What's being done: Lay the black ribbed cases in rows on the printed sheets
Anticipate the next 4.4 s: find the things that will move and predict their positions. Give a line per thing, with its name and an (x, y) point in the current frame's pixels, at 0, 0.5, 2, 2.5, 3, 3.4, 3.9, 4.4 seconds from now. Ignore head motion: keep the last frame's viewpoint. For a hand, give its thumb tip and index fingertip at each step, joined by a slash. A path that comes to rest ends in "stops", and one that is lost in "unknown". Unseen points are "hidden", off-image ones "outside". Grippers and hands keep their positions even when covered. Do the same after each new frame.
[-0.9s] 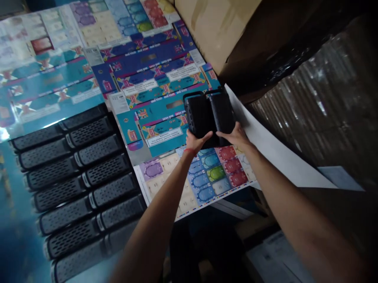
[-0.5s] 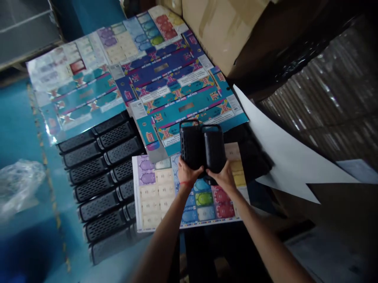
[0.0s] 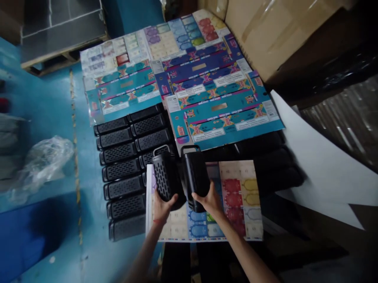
black ribbed case: (167, 178) (132, 146) (149, 142) stops
black ribbed case: (196, 176) (151, 131) (161, 134) stops
multicoloured printed sheet: (204, 202) (204, 202) hidden (215, 137) (216, 170) (318, 140) (339, 136) (321, 143)
teal printed sheet: (220, 109) (220, 109) (220, 109) (220, 96) (233, 105) (324, 142) (332, 141) (320, 146)
left hand: (176, 192)/(160, 183) (142, 161)/(124, 153) unknown
right hand: (194, 191)/(207, 178) (153, 148)/(170, 132) unknown

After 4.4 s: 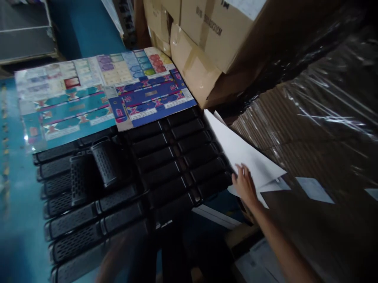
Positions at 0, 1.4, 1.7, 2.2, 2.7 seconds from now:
black ribbed case: (84, 178) (84, 178) (69, 222) outside outside
black ribbed case: (109, 162) (109, 162) (117, 198) (86, 237) (73, 281)
right hand: (234, 173)/(235, 165) (111, 192)/(124, 177) (103, 178)/(112, 168) (104, 221)/(109, 221) outside

